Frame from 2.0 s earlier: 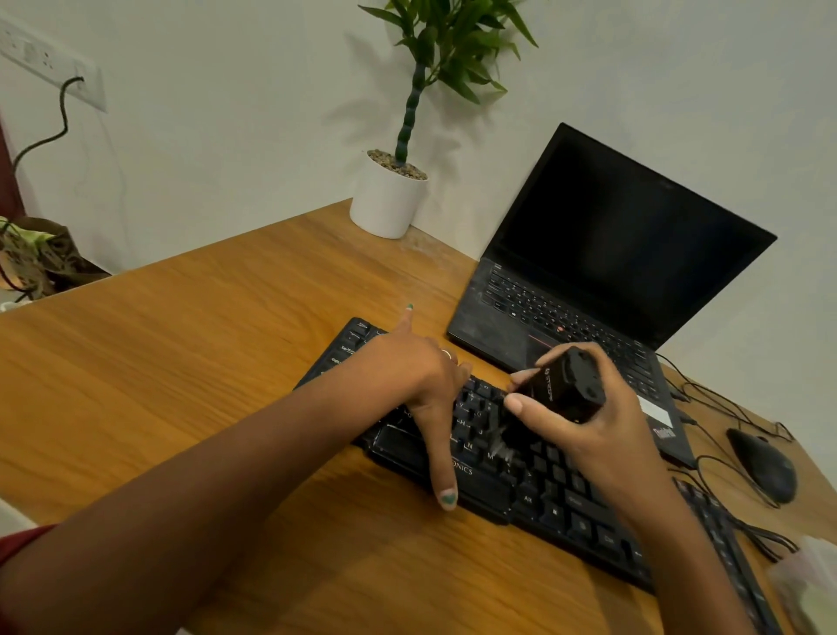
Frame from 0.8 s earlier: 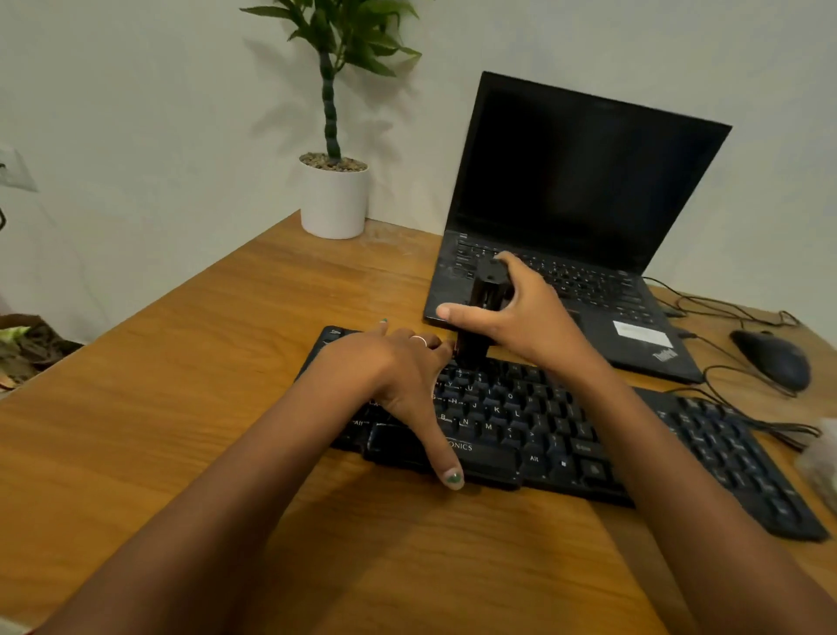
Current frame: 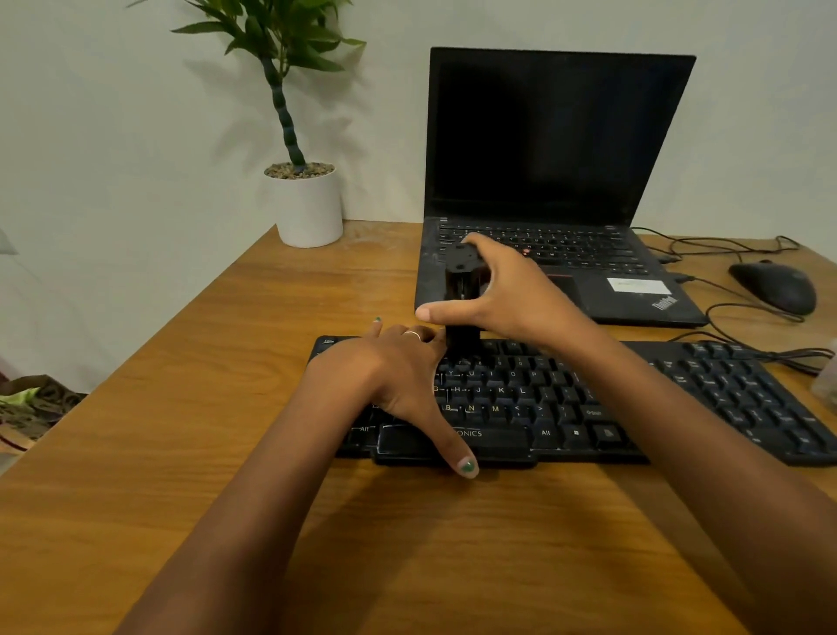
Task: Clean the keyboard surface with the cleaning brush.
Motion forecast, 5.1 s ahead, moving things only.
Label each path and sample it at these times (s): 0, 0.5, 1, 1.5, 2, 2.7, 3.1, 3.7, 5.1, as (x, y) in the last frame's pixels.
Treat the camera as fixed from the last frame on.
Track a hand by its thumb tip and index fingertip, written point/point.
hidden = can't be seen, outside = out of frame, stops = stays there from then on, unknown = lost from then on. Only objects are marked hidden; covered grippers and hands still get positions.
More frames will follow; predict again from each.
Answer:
black keyboard cleaning brush: (463, 299) (467, 293) (462, 296) (458, 317) (469, 327) (470, 305) (487, 323) (470, 350) (489, 353)
left hand: (471, 462)/(452, 328) (470, 457)/(442, 321) (470, 461)/(436, 324) (469, 460)/(438, 338) (470, 459)/(437, 337) (469, 460)/(437, 330) (470, 456)/(440, 325) (471, 458)/(443, 333) (469, 458)/(439, 324)
right hand: (416, 308)/(442, 252) (419, 299)/(451, 245) (413, 303)/(444, 258) (416, 330)/(430, 258) (421, 342)/(432, 286) (420, 323)/(436, 259) (453, 341)/(451, 298) (422, 362)/(428, 315) (471, 396)/(453, 334)

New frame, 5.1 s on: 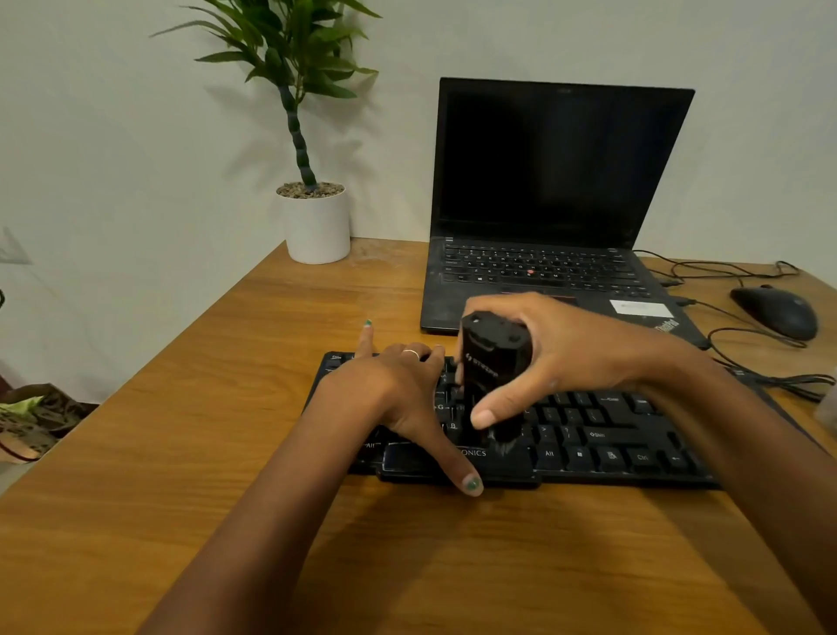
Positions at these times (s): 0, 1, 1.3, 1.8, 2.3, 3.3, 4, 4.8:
black keyboard cleaning brush: (496, 373) (506, 327) (484, 342) (479, 345) (474, 364) (481, 332) (494, 330) (470, 376)
left hand: (474, 476)/(445, 343) (475, 475)/(446, 338) (474, 474)/(449, 345) (474, 476)/(445, 347) (476, 471)/(450, 344) (454, 467)/(432, 340) stops
right hand: (478, 415)/(461, 354) (485, 348)/(480, 304) (451, 366)/(449, 306) (439, 364)/(443, 312) (439, 380)/(439, 340) (434, 353)/(442, 293) (448, 344)/(459, 292) (436, 395)/(431, 355)

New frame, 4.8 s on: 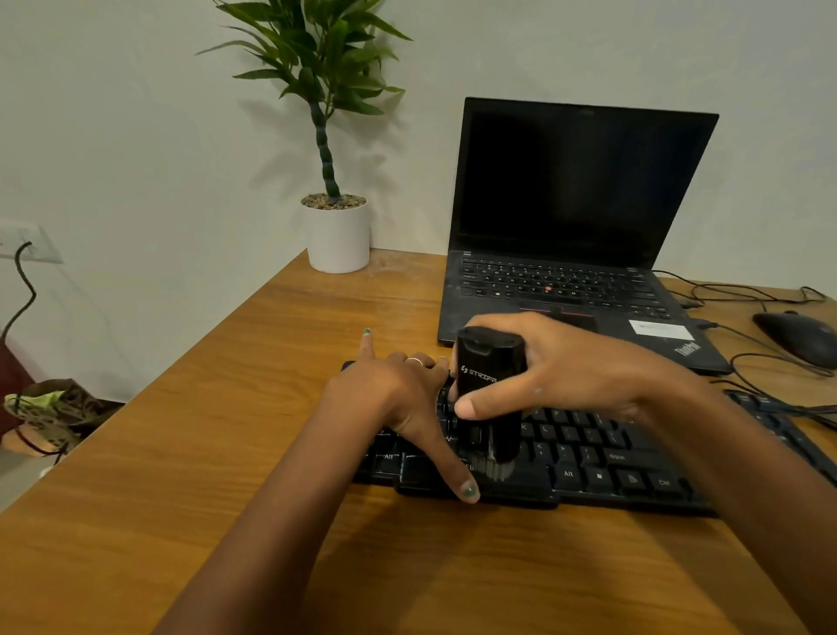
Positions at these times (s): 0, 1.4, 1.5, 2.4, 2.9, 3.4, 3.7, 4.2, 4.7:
black keyboard cleaning brush: (490, 391) (502, 344) (503, 350) (491, 334) (486, 333) (475, 329) (480, 331) (472, 331) (482, 344)
left hand: (471, 483)/(455, 364) (471, 481)/(451, 352) (471, 482)/(451, 352) (471, 480)/(446, 345) (468, 478)/(431, 345) stops
right hand: (457, 409)/(452, 368) (458, 361)/(473, 306) (463, 361)/(472, 320) (464, 340)/(477, 299) (456, 336)/(474, 297) (443, 324)/(467, 293) (448, 326)/(462, 297) (436, 328)/(457, 303) (441, 335)/(459, 307)

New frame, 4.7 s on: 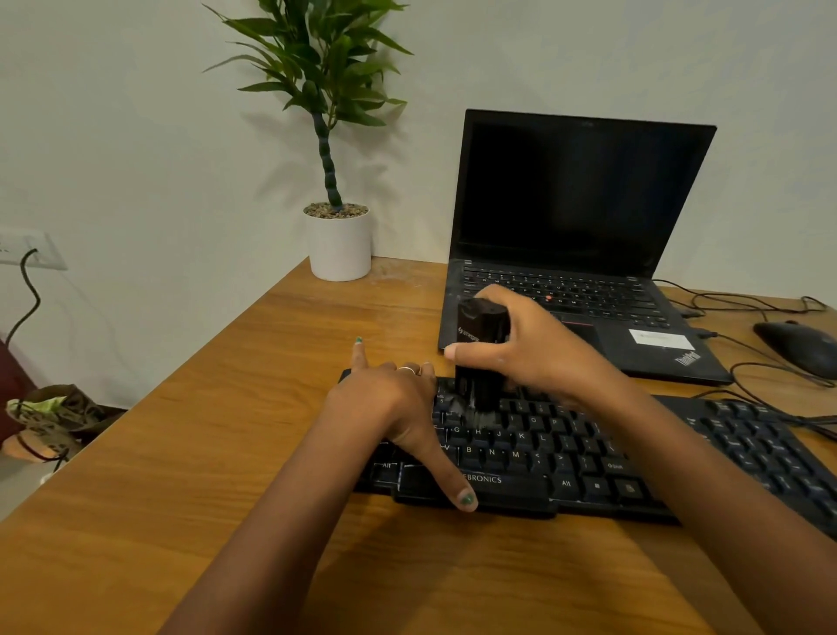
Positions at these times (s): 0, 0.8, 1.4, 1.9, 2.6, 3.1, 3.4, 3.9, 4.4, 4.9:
black keyboard cleaning brush: (481, 354) (462, 367) (474, 358) (473, 372) (456, 410) (484, 367) (466, 379) (473, 408) (495, 403) (524, 416)
left hand: (466, 491)/(431, 359) (469, 489)/(437, 372) (467, 489)/(434, 362) (466, 488)/(433, 360) (470, 519)/(402, 372) stops
right hand: (441, 344)/(459, 316) (422, 365)/(433, 329) (433, 364)/(449, 323) (430, 373)/(439, 334) (419, 411)/(415, 366) (444, 370)/(449, 316) (429, 385)/(427, 327) (450, 433)/(432, 388) (469, 425)/(455, 384) (508, 445)/(478, 401)

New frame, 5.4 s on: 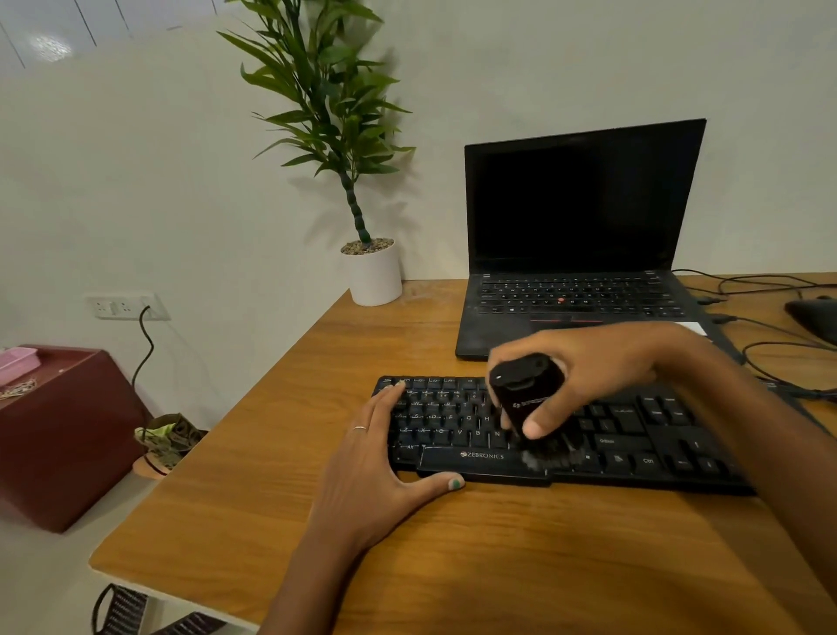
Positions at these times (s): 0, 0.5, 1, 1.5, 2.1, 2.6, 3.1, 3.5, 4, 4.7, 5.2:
black keyboard cleaning brush: (536, 407) (474, 399) (419, 402) (422, 392) (425, 396) (495, 338) (463, 355) (463, 337) (441, 341) (449, 345) (465, 341)
left hand: (465, 484)/(407, 376) (465, 485)/(408, 374) (466, 480)/(412, 389) (465, 481)/(406, 379) (467, 481)/(410, 379) (464, 482)/(402, 374) (459, 468)/(396, 373) stops
right hand: (528, 430)/(499, 401) (448, 413)/(440, 385) (389, 412)/(392, 365) (394, 399)/(400, 356) (395, 398)/(400, 360) (470, 323)/(482, 299) (434, 350)/(446, 330) (437, 342)/(442, 314) (427, 353)/(416, 330) (435, 359)/(423, 336) (446, 351)/(441, 327)

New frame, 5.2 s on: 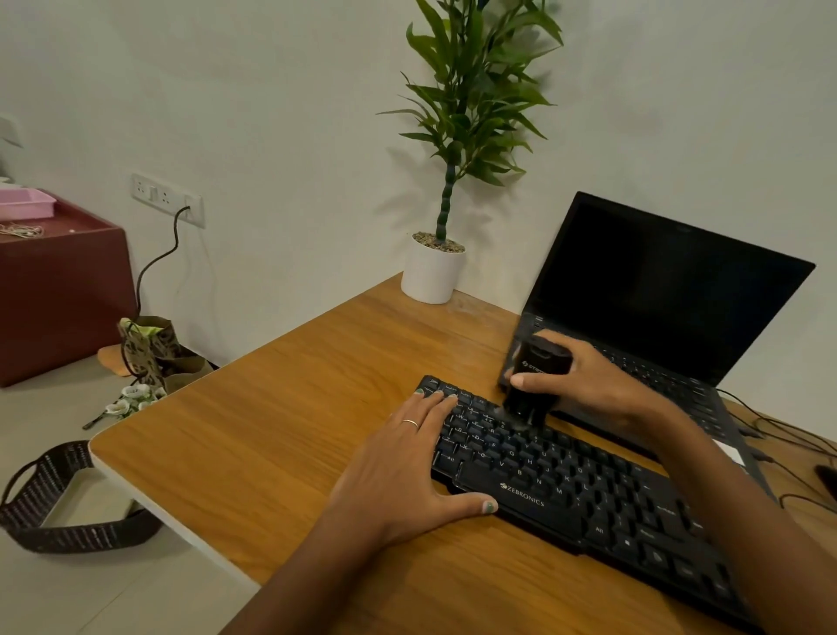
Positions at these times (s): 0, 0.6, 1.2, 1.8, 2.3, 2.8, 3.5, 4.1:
black keyboard cleaning brush: (535, 380) (533, 383) (512, 381) (519, 383) (510, 398) (522, 398) (507, 407) (504, 406)
right hand: (515, 381)/(512, 356) (496, 369)/(527, 348) (468, 379)/(497, 347) (476, 378)/(506, 350) (470, 389)/(489, 374) (481, 393)/(499, 367) (471, 411)/(480, 381) (467, 401)/(482, 369)

